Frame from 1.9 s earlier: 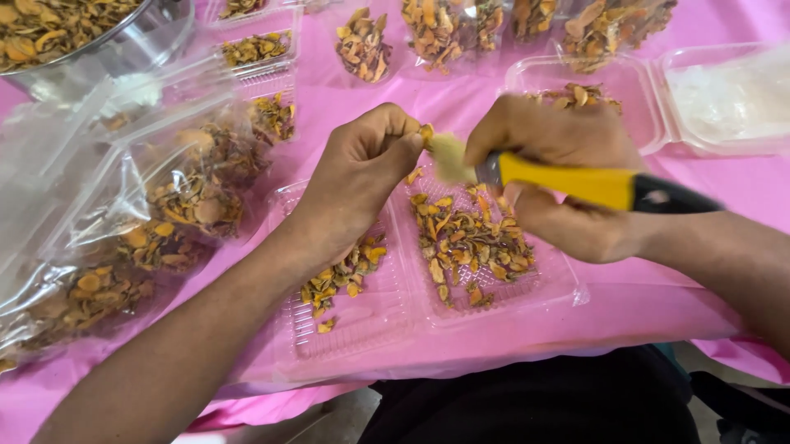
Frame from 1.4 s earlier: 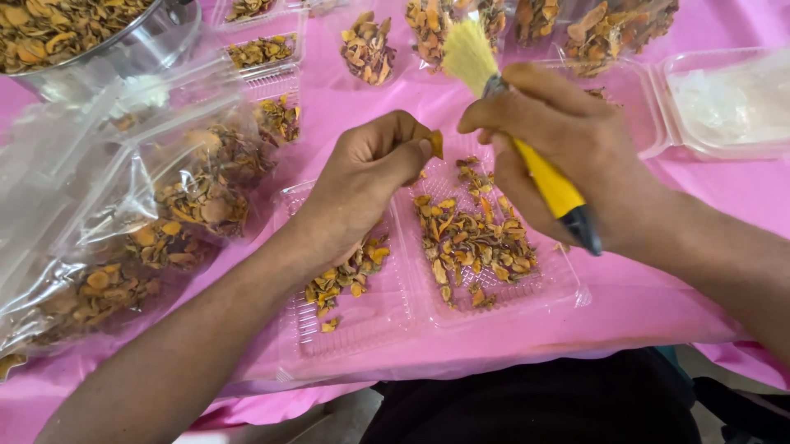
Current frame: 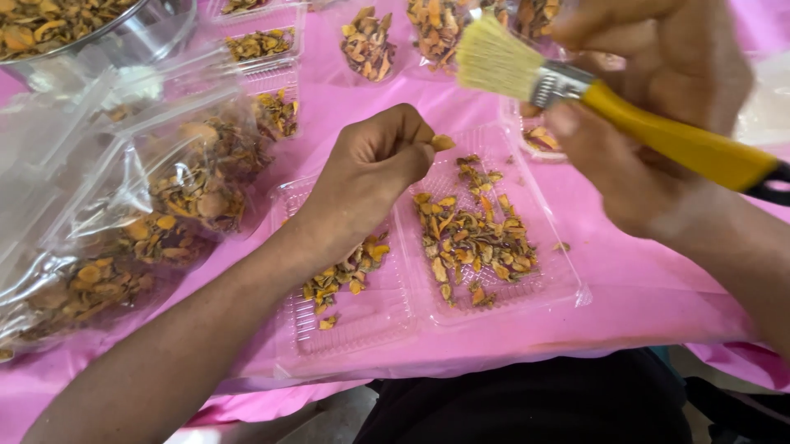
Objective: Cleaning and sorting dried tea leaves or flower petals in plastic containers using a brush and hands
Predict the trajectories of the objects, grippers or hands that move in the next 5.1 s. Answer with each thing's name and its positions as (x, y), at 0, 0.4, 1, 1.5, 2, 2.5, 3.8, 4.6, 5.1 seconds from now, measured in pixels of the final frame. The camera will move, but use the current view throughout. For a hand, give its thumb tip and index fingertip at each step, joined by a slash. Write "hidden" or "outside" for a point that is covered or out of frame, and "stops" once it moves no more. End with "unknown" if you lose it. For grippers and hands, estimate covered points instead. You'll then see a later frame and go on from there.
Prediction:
yellow-handled paintbrush: (623, 117) (578, 119) (565, 119) (487, 210) (489, 200) (473, 198) (510, 164) (593, 199) (615, 169)
small dried orange slice: hidden hidden hidden hidden hidden hidden (444, 164) (435, 145) (440, 147)
left hand: (433, 152)/(429, 167) (430, 146)/(430, 160) (417, 178)/(424, 169) (415, 206)/(416, 177) (411, 203)/(414, 180) (409, 196)/(416, 177) (441, 172)/(437, 181) (433, 157)/(414, 166) (436, 158)/(410, 170)
right hand: (535, 95)/(541, 55) (519, 86)/(499, 89) (561, 99)/(504, 88) (448, 241)/(437, 223) (460, 221)/(445, 214) (472, 206)/(435, 211) (470, 163)/(457, 163) (519, 154)/(504, 165) (540, 140)/(505, 153)

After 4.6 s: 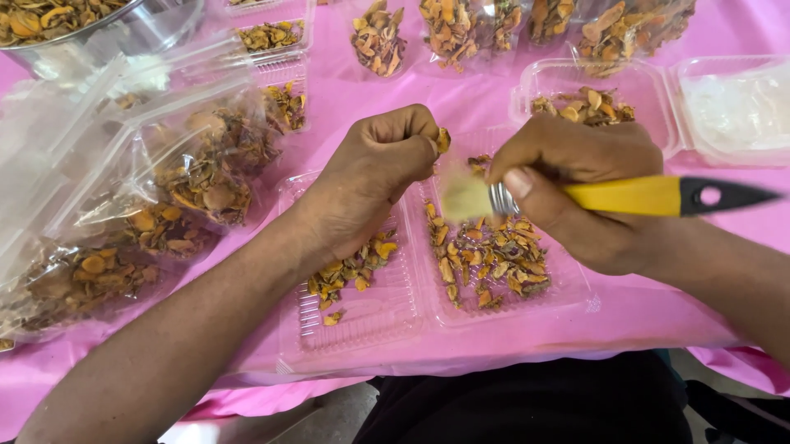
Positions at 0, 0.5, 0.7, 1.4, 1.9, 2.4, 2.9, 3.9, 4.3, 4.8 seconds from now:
yellow-handled paintbrush: (602, 197) (627, 167) (505, 172) (536, 156) (618, 162) (533, 151) (583, 99) (503, 178) (535, 160) (561, 161)
small dried orange slice: (442, 141) (447, 143) (455, 155) (466, 153) (444, 134) (461, 142) hidden hidden hidden hidden
left hand: (439, 153)/(421, 161) (442, 154)/(416, 166) (445, 165)/(429, 173) (462, 164)/(445, 179) (437, 148)/(433, 153) (475, 155)/(475, 165) (433, 176)/(436, 177) (432, 181)/(437, 191) (462, 173)/(466, 185) (457, 157)/(447, 174)
right hand: (528, 151)/(512, 162) (551, 136)/(514, 150) (466, 163)/(474, 137) (468, 159)/(467, 162) (522, 156)/(509, 146) (471, 142)/(476, 130) (552, 88)/(514, 81) (495, 189)/(473, 190) (477, 160)/(479, 158) (483, 150)/(484, 158)

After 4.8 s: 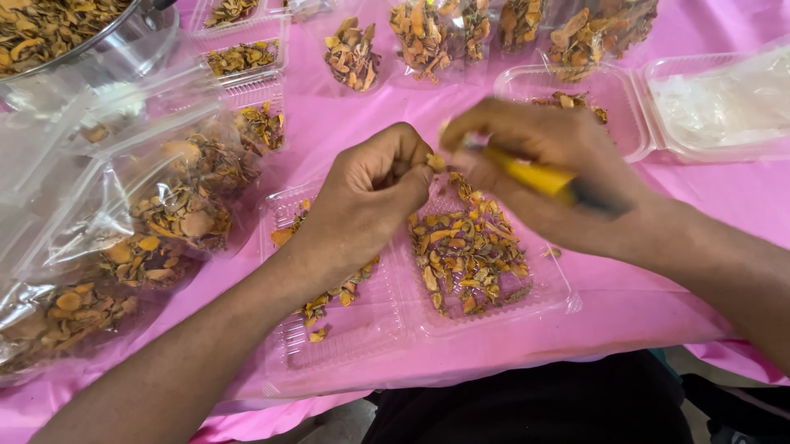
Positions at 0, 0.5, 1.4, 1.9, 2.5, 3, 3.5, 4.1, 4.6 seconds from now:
yellow-handled paintbrush: (531, 173) (579, 190) (516, 168) (517, 185) (578, 152) (581, 66) (447, 176) (452, 174) (477, 161)
small dried orange slice: (436, 162) (414, 141) (437, 168) (434, 178) (423, 149) (538, 82) hidden hidden hidden
left hand: (431, 172)/(421, 190) (412, 150)/(404, 166) (428, 178)/(431, 185) (428, 185)/(438, 179) (411, 156)/(417, 162) (403, 171)/(410, 159) (391, 199)/(402, 162) (392, 203)/(401, 187) (402, 184)/(413, 191)
right hand: (453, 166)/(456, 173) (514, 144)/(485, 143) (447, 167)/(447, 157) (460, 178)/(451, 172) (499, 132)/(477, 138) (533, 71)/(530, 76) (489, 189)/(411, 181) (469, 183)/(437, 200) (482, 185)/(453, 189)

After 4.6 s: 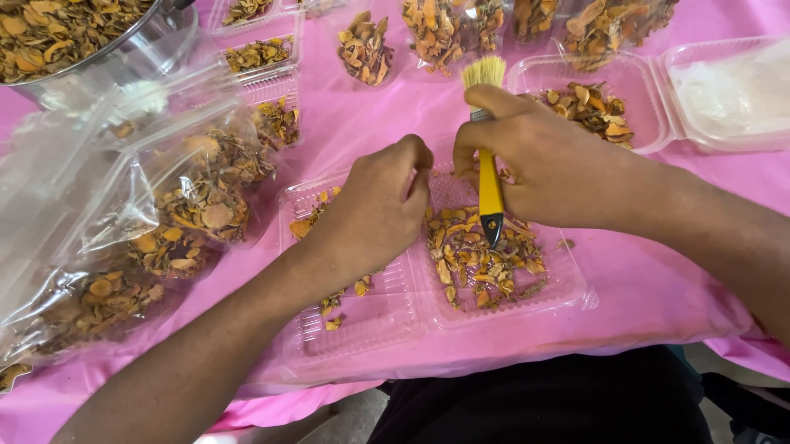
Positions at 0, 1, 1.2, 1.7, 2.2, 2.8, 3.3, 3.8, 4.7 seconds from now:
yellow-handled paintbrush: (488, 154) (529, 166) (602, 136) (555, 183) (507, 171) (513, 184) (530, 190) (591, 197) hidden
narrow dried orange slice: hidden (435, 148) (421, 141) (418, 133) (436, 144) (441, 157) (439, 172) (415, 127) hidden
left hand: (413, 177)/(423, 184) (433, 155)/(432, 169) (412, 151)/(413, 158) (418, 141)/(422, 151) (433, 159)/(432, 165) (433, 163)/(428, 169) (432, 174)/(423, 183) (415, 138)/(415, 144) (419, 186)/(430, 177)
right hand: (492, 178)/(463, 183) (449, 157)/(454, 154) (485, 102)/(490, 80) (474, 128)/(475, 148) (443, 154)/(434, 147) (455, 171)/(447, 169) (480, 193)/(443, 180) (502, 160)/(485, 178) unknown

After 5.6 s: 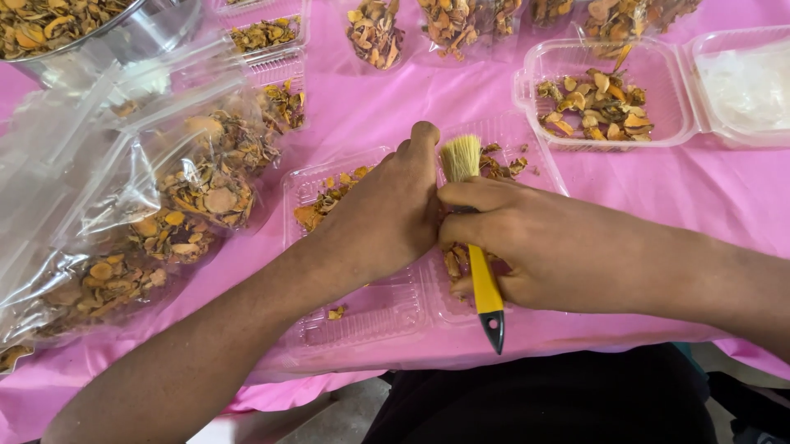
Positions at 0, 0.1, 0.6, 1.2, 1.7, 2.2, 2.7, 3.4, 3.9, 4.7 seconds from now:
yellow-handled paintbrush: (476, 244) (478, 242) (477, 251) (537, 145) (508, 154) (599, 207) (522, 148) (571, 162) (571, 137) (534, 189)
small dried orange slice: hidden hidden hidden hidden (466, 144) (435, 118) (445, 132) (464, 143) hidden hidden
left hand: (444, 206)/(435, 176) (436, 204)/(433, 176) (432, 206)/(435, 177) (442, 152)/(440, 154) (458, 155)/(448, 167) (432, 137)/(429, 152) (436, 142)/(435, 148) (462, 156)/(461, 166) (439, 165)/(447, 160) (458, 170)/(467, 183)
right hand: (470, 283)/(444, 265) (494, 260)/(458, 269) (475, 267)/(463, 270) (515, 166)/(490, 178) (473, 165)/(474, 160) (514, 163)/(495, 171) (492, 125)/(477, 103) (466, 147)/(470, 135) (505, 117)/(485, 123) (473, 181)/(463, 174)

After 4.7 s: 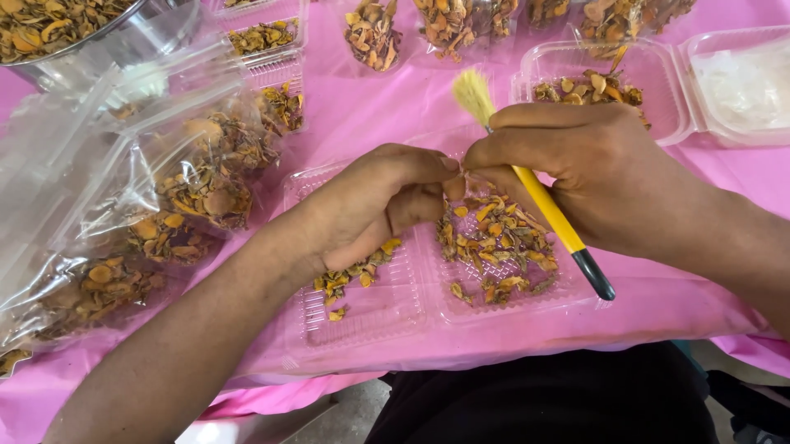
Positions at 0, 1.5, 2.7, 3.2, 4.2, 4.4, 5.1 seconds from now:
yellow-handled paintbrush: (533, 187) (600, 179) hidden hidden (565, 156) (554, 164) (569, 231)
small dried orange slice: (462, 169) (449, 124) hidden hidden hidden hidden hidden
small dried orange slice: hidden hidden hidden hidden (466, 169) (463, 170) (439, 146)
left hand: (457, 169)/(466, 182) (448, 131)/(425, 166) (431, 212)/(428, 208) (441, 178)/(439, 186) (459, 176)/(461, 186) (460, 181)/(464, 188) (440, 157)/(425, 170)
right hand: (472, 180)/(462, 173) (531, 97)/(544, 75) unknown

